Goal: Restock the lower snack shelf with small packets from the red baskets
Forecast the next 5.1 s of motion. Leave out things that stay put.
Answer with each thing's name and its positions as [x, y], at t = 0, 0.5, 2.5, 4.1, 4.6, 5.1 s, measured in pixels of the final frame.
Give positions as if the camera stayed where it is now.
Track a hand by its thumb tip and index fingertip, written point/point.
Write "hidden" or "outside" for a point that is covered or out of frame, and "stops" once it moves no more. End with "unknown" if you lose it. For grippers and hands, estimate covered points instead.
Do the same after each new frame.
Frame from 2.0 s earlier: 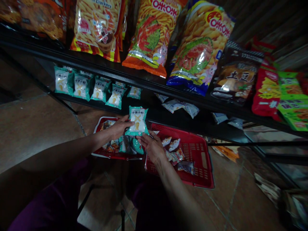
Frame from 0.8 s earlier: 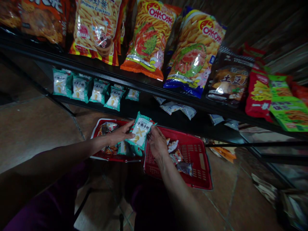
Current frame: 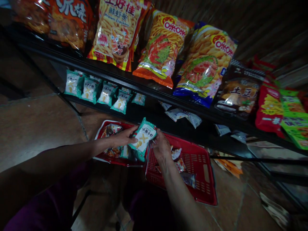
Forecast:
small teal and white snack packet: [143, 139] [138, 128] [139, 106] [135, 102] [137, 107] [137, 107]
left hand: [139, 143]/[143, 128] [137, 132]/[135, 120] [136, 116]/[135, 107] [140, 113]/[136, 103] [140, 137]/[142, 125] [134, 126]/[134, 115]
right hand: [157, 130]/[155, 131] [140, 137]/[143, 133] [140, 114]/[141, 112] unknown

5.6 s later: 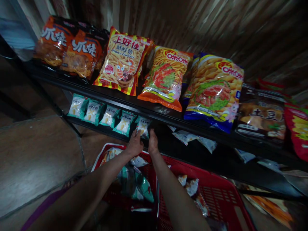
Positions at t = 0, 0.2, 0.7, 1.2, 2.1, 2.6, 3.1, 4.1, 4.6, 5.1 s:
small teal and white snack packet: [128, 182] [128, 182] [128, 182] [128, 182] [128, 182] [129, 184] [133, 181] [143, 175] [143, 172] [146, 172]
right hand: [152, 129]/[148, 128] [150, 131]/[146, 129] [151, 132]/[147, 130] [153, 135]/[149, 132] [153, 184]/[153, 180] [158, 175]/[159, 171] [159, 175]/[161, 171] [149, 169]/[152, 162] [150, 168]/[153, 157] [161, 163]/[159, 159]

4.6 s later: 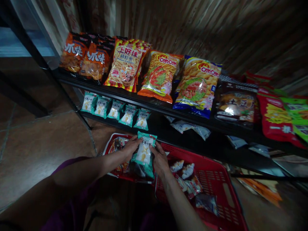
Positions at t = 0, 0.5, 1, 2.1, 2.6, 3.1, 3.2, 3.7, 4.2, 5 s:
small teal and white snack packet: [144, 150] [146, 149] [148, 154] [143, 139] [142, 137] [143, 140] [143, 139] [147, 136] stops
left hand: [144, 138]/[143, 137] [148, 137]/[145, 136] [150, 138]/[148, 140] [139, 126]/[138, 126] unknown
right hand: [149, 146]/[152, 140] [157, 142]/[157, 140] [160, 141]/[160, 141] [156, 143]/[152, 144] [147, 148]/[148, 148] [148, 148]/[149, 145] [149, 148]/[150, 145] [150, 147]/[153, 146] [153, 146]/[153, 145] [154, 144]/[152, 143]

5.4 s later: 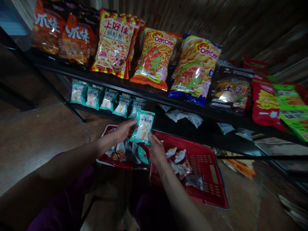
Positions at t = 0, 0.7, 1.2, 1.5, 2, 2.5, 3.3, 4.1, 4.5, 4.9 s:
small teal and white snack packet: [143, 127] [145, 124] [138, 126] [140, 126] [138, 126] [138, 126] [137, 128] [141, 127] stops
left hand: [138, 120]/[142, 122] [142, 128]/[142, 121] [136, 117]/[142, 121] [135, 118]/[143, 120] [133, 114]/[138, 116] [132, 116]/[137, 115] unknown
right hand: [149, 134]/[148, 134] [147, 136]/[151, 128] [141, 142]/[144, 131] [152, 133]/[151, 131] [148, 135]/[149, 133] [148, 136]/[148, 133] [144, 137]/[147, 141] [147, 136]/[150, 139] [145, 136]/[148, 138] [147, 137]/[148, 137]

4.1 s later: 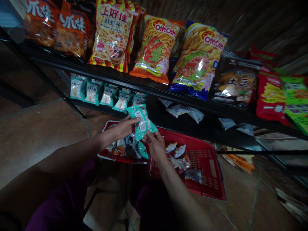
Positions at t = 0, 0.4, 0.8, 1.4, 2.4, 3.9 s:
right hand: [147, 131]/[151, 134] [146, 131]/[148, 133] [147, 132]/[149, 132] [150, 130]/[153, 128] [134, 141]/[146, 123] [150, 131]/[146, 126]

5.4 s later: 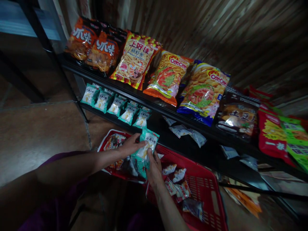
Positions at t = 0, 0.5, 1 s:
left hand: [147, 142]/[145, 138] [143, 150]/[142, 141] [147, 152]/[145, 141]
right hand: [149, 148]/[149, 144] [146, 152]/[147, 147] [147, 155]/[149, 149]

